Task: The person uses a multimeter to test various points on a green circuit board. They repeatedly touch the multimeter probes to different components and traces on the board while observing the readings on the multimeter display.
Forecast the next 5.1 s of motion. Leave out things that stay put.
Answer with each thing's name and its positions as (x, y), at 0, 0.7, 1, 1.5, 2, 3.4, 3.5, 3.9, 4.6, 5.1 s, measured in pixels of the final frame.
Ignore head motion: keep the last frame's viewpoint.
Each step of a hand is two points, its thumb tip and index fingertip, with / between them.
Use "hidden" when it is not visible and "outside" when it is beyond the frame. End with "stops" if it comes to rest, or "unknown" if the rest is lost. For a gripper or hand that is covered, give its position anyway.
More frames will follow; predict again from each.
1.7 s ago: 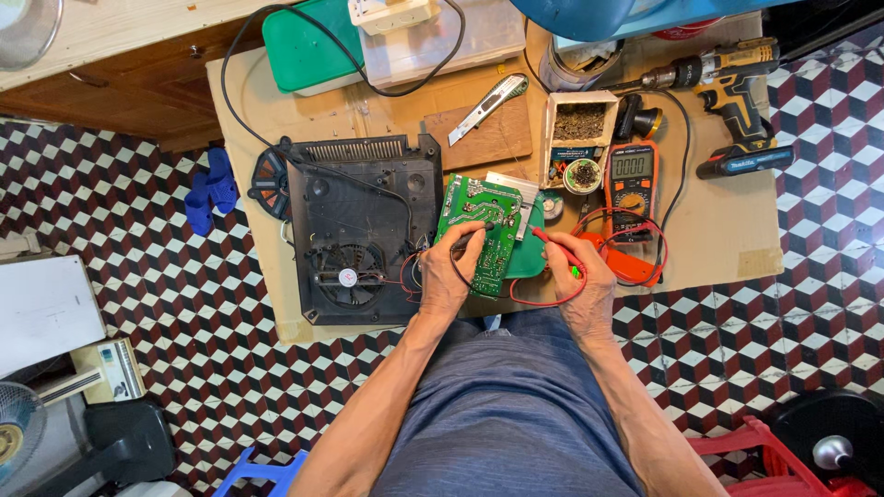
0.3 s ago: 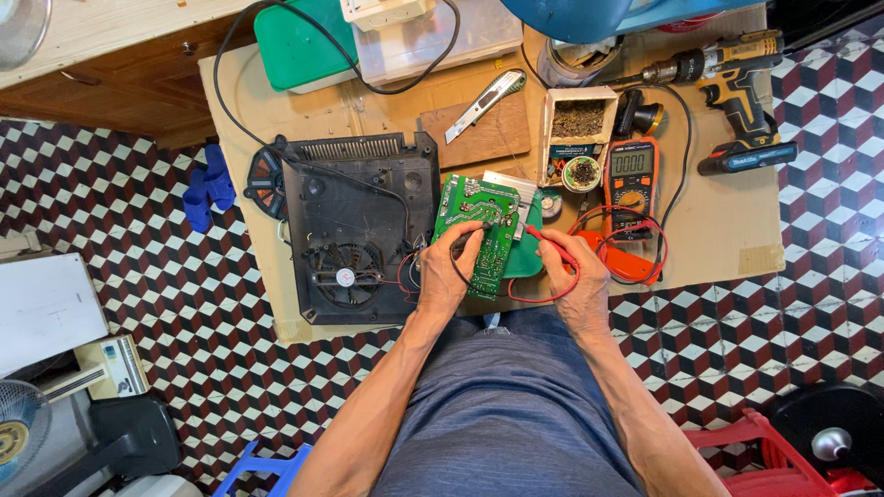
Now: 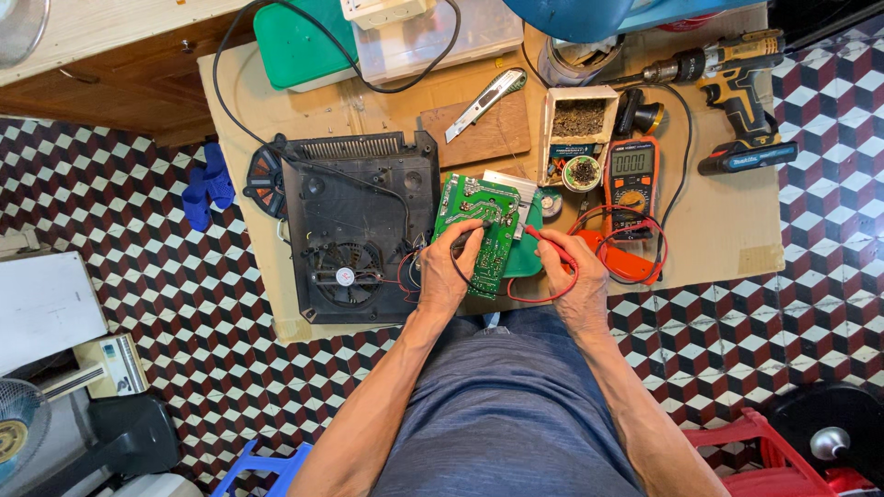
red multimeter probe: (548, 242) (548, 242) (546, 242) (545, 244) (543, 245) (529, 244) stops
right hand: (543, 246)/(542, 233) (543, 247)/(542, 234) (542, 247)/(542, 232) (540, 248)/(541, 235) (538, 250)/(539, 235) (523, 249)/(523, 233) stops

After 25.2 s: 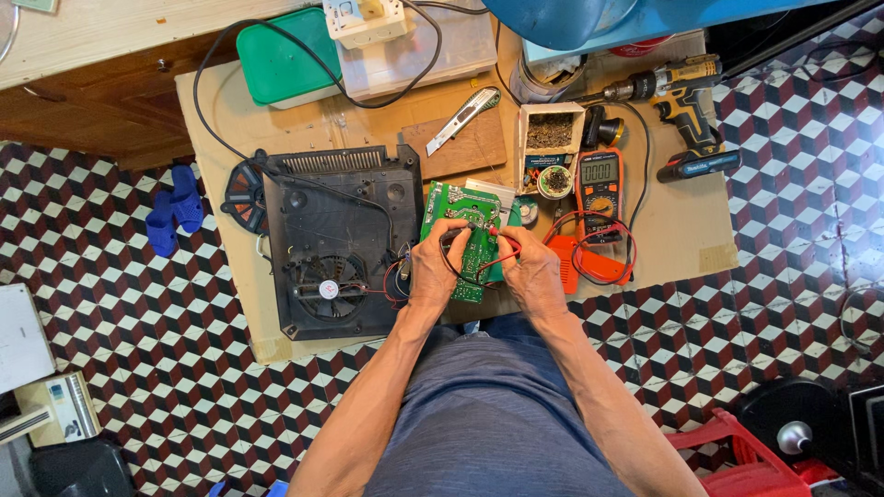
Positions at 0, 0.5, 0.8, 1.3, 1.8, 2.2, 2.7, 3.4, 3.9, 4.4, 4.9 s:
red multimeter probe: (506, 239) (505, 240) (504, 238) (504, 239) (505, 239) (506, 240) (505, 240) (506, 239) (523, 245) (518, 243) (513, 243)
right hand: (500, 239)/(500, 230) (500, 240)/(500, 229) (500, 240)/(500, 229) (499, 240)/(501, 232) (500, 240)/(500, 231) (500, 240)/(500, 230) (499, 240)/(501, 231) (499, 242)/(499, 230) (520, 247)/(522, 235) (512, 247)/(514, 237) (508, 244)/(510, 233)

